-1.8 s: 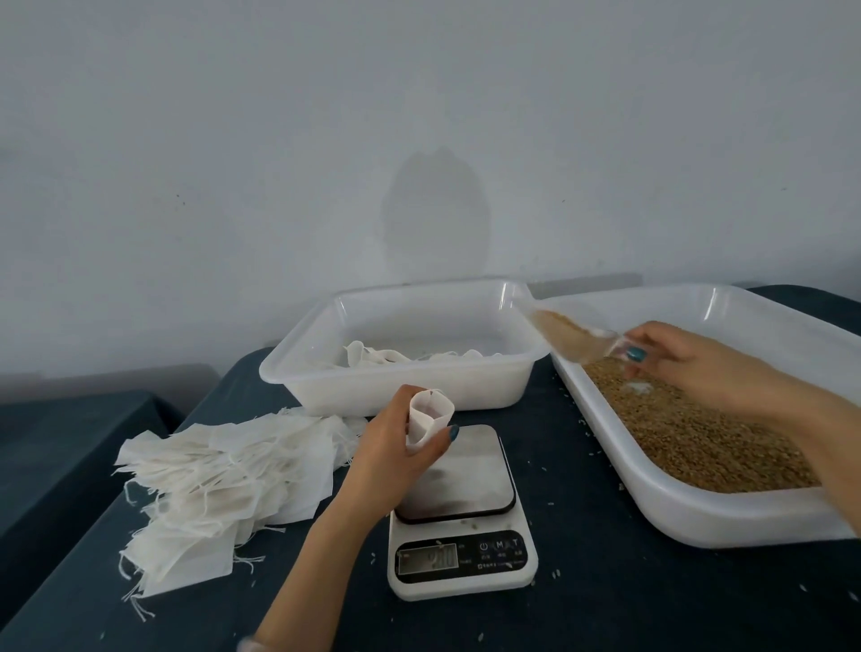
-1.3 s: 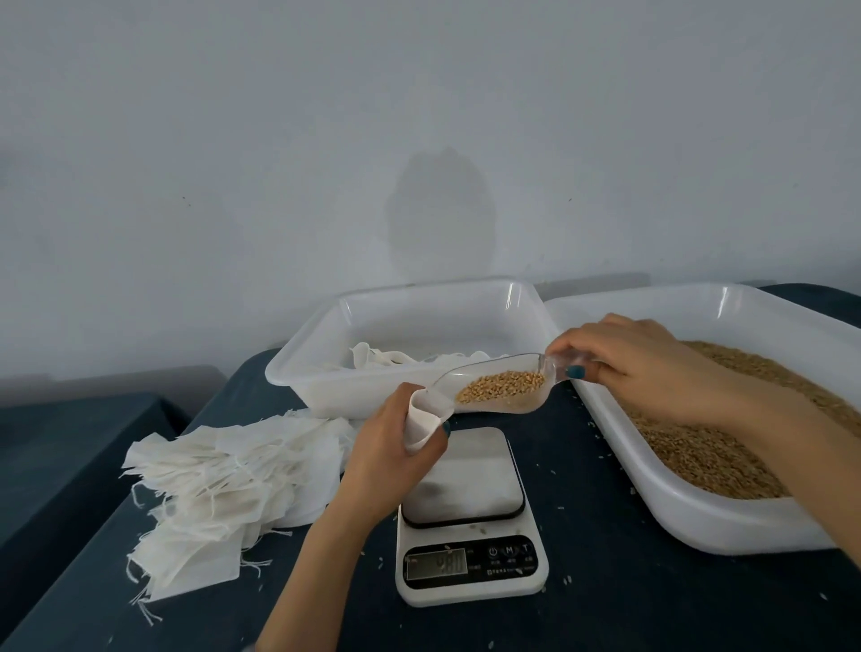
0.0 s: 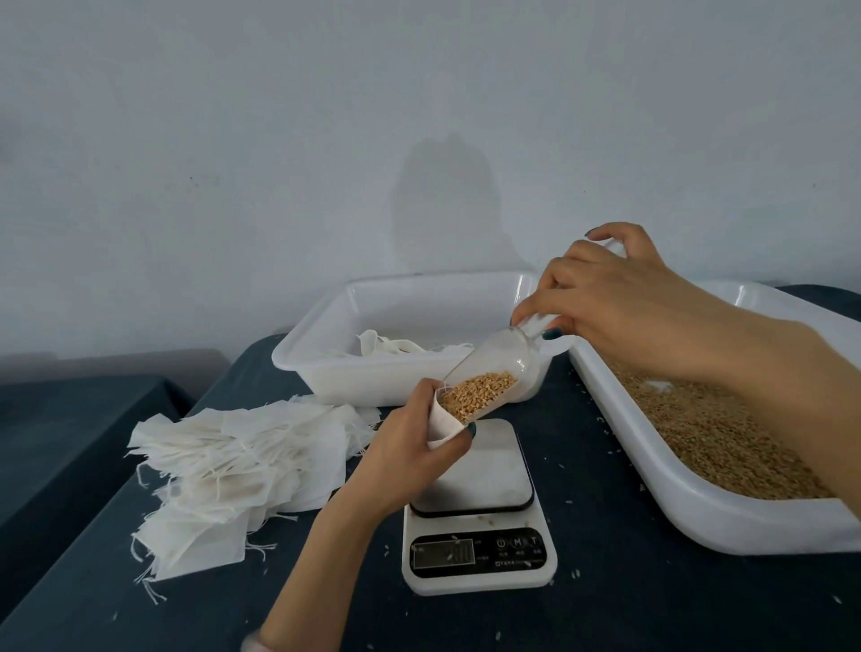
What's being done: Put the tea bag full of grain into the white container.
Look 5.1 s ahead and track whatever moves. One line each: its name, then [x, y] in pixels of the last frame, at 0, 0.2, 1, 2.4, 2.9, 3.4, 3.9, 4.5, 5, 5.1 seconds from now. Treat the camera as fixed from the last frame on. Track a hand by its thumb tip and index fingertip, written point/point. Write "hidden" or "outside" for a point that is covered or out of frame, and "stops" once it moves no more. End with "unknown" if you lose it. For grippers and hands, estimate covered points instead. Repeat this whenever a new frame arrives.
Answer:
clear plastic scoop: [509, 358] [510, 356] [527, 373] [675, 404] stops
white drawstring tea bag: [443, 422] [442, 422] [435, 411] [471, 419] [457, 445] [457, 445] [463, 446] [428, 297] hidden hidden
left hand: [476, 426]/[457, 400] [475, 424]/[458, 398] [462, 410]/[456, 401] [457, 370]/[468, 359] [416, 390]/[424, 391] [410, 388]/[420, 395] [432, 416]/[456, 420] [406, 276]/[438, 277] [404, 312]/[403, 336] [363, 331]/[356, 357]
right hand: [548, 325]/[515, 314] [549, 324]/[516, 313] [578, 361]/[549, 355] [517, 377]/[498, 368] [526, 409]/[521, 424] stops

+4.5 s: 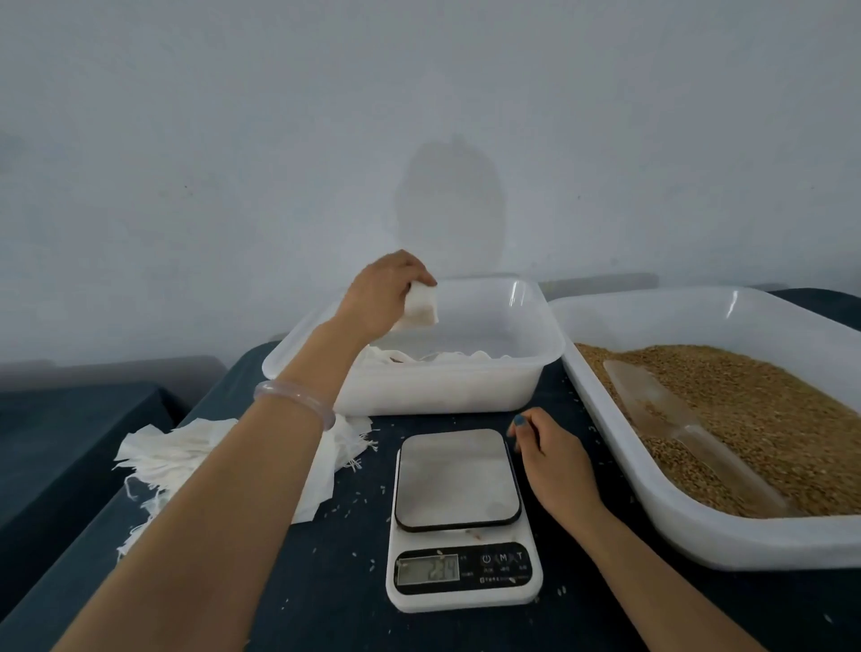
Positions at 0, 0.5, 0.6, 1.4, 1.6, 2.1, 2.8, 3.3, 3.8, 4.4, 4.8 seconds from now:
white drawstring tea bag: hidden hidden hidden [317, 426] [368, 413] [456, 443] [440, 436] [450, 436] [447, 455] [441, 446] [428, 433]
left hand: [396, 285]/[428, 285] [392, 322]/[391, 346] [351, 342]/[343, 368] [300, 409]/[299, 432] [356, 390]/[356, 406] [440, 412]/[443, 422] [456, 419]/[423, 430] [468, 428]/[454, 411] [469, 459]/[463, 431] [471, 464]/[453, 432] [452, 446]/[433, 422]
right hand: [519, 422]/[511, 439] [518, 424]/[511, 440] [519, 424]/[510, 441] [518, 426]/[510, 440] [517, 423]/[511, 439] [483, 425]/[481, 427] [467, 436]/[462, 417] [468, 435]/[467, 426] [448, 476]/[455, 450] [449, 469]/[458, 439] [450, 442]/[446, 411]

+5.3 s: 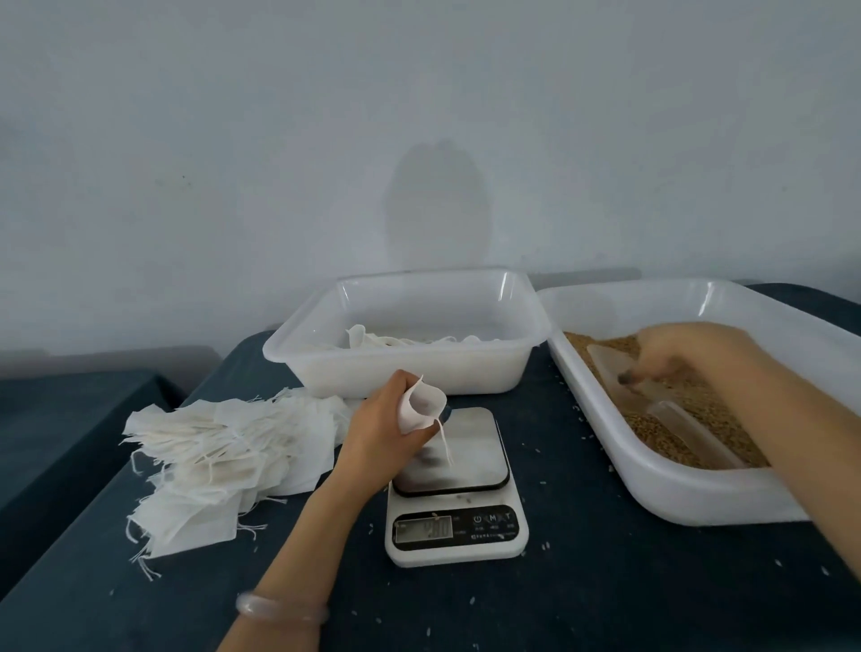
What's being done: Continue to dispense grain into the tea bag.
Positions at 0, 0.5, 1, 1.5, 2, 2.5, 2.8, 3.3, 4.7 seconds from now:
clear plastic scoop: [639, 393] [637, 387] [622, 345] [611, 341] [617, 305] [511, 336] [506, 368] [491, 372] [489, 361]
white drawstring tea bag: [420, 409] [419, 411] [419, 413] [417, 410] [400, 395] [413, 405] [414, 407] [424, 422] [418, 415]
left hand: [435, 421]/[422, 398] [436, 421]/[424, 401] [435, 424]/[425, 403] [430, 421]/[427, 398] [428, 396]/[424, 390] [437, 413]/[431, 386] [439, 412]/[439, 388] [452, 431]/[448, 402] [440, 422]/[443, 405]
right hand: [617, 376]/[645, 362] [657, 414]/[667, 397] [642, 370]/[634, 351] [611, 345]/[634, 353] [619, 314]/[630, 329] [545, 340]/[519, 325] [534, 364]/[510, 347] [512, 353]/[484, 332] [521, 348]/[495, 327]

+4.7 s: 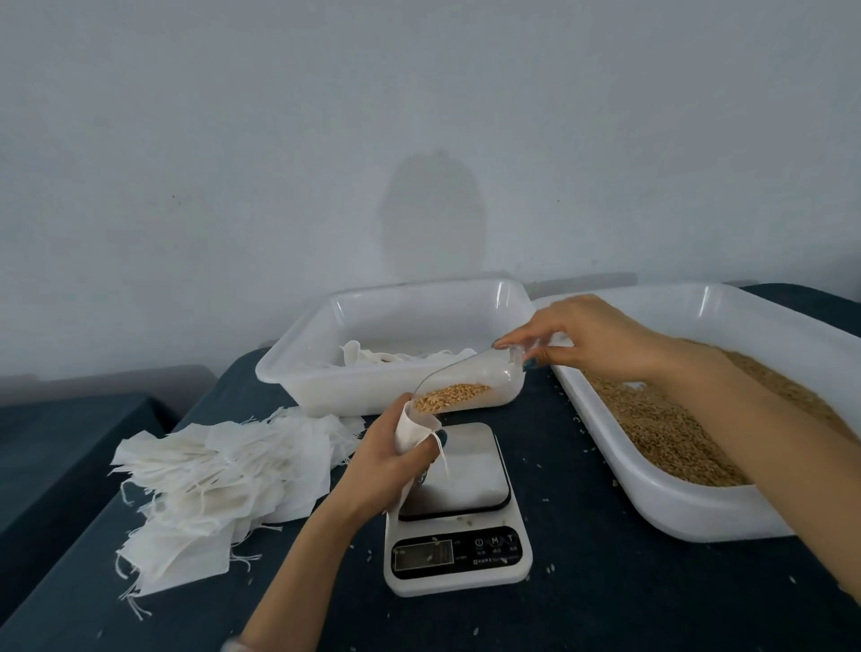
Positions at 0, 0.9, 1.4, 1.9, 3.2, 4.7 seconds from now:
clear plastic scoop: [484, 379] [623, 392] [629, 398] stops
white drawstring tea bag: [414, 434] [432, 419] [436, 452] [438, 455] [435, 463] hidden
left hand: [436, 443]/[439, 424] [446, 388]/[450, 389] [414, 391]/[427, 394] [371, 393]/[389, 398] [424, 426]/[443, 430] [255, 414]/[260, 419]
right hand: [517, 363]/[490, 342] [637, 388]/[664, 388] [568, 341]/[568, 347] [509, 401]/[509, 412] [508, 408]/[507, 421] [504, 409]/[505, 424]

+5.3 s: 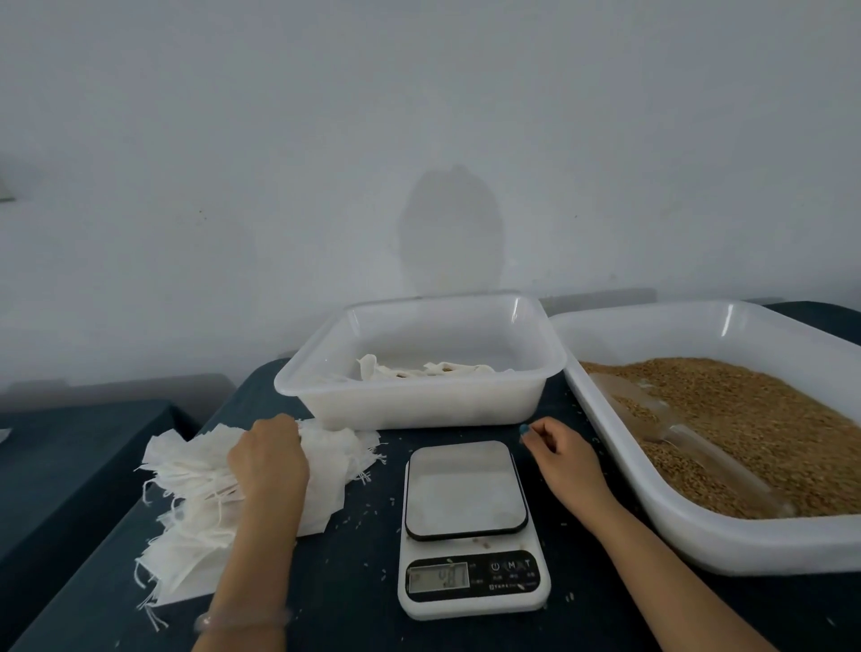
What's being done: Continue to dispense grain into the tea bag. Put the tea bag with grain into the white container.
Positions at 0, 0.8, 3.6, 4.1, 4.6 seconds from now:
white drawstring tea bag: hidden [456, 445] [469, 423] [464, 454] [472, 433]
left hand: [279, 446]/[286, 448] [422, 404]/[424, 418] [458, 467]/[459, 440] [483, 483]/[461, 452] [439, 444]/[469, 399]
right hand: [520, 430]/[520, 443] [496, 429]/[484, 453] [476, 459]/[473, 432] [480, 462]/[477, 449] [474, 445]/[477, 430]

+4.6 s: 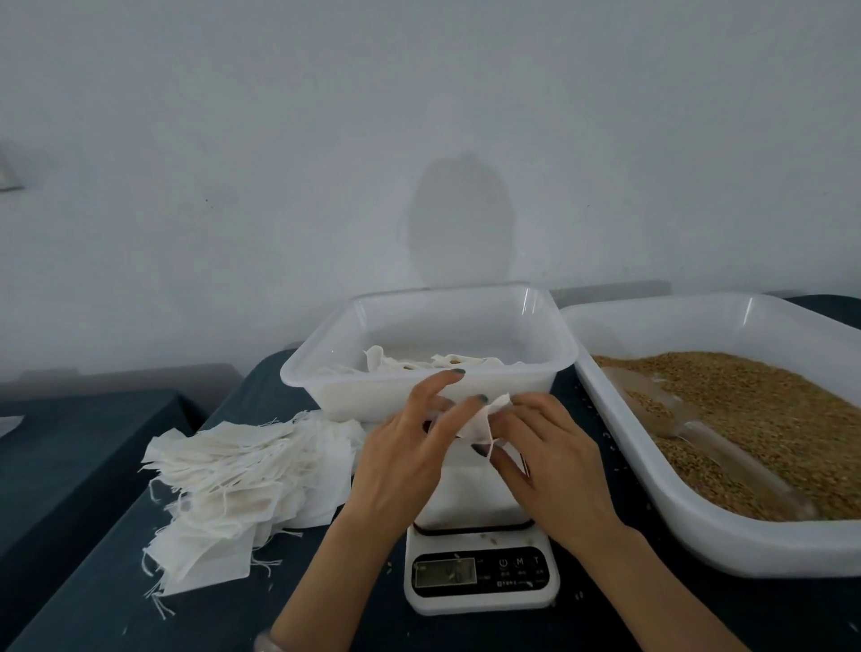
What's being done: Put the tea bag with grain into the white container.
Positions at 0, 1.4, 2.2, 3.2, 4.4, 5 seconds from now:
clear plastic scoop: [666, 414] [666, 414] [659, 397] [643, 370] [529, 390] [502, 392]
white drawstring tea bag: [480, 426] [444, 434] [439, 434] [435, 428] [438, 431] [438, 441]
left hand: [446, 437]/[478, 392] [456, 455]/[449, 420] [444, 451]/[441, 420] [445, 440]/[440, 417] [455, 437]/[448, 416] [468, 455]/[453, 412]
right hand: [483, 439]/[486, 423] [501, 415]/[494, 388] [680, 420]/[692, 409] [645, 356]/[670, 376] [555, 380]/[548, 362] [517, 376]/[505, 341]

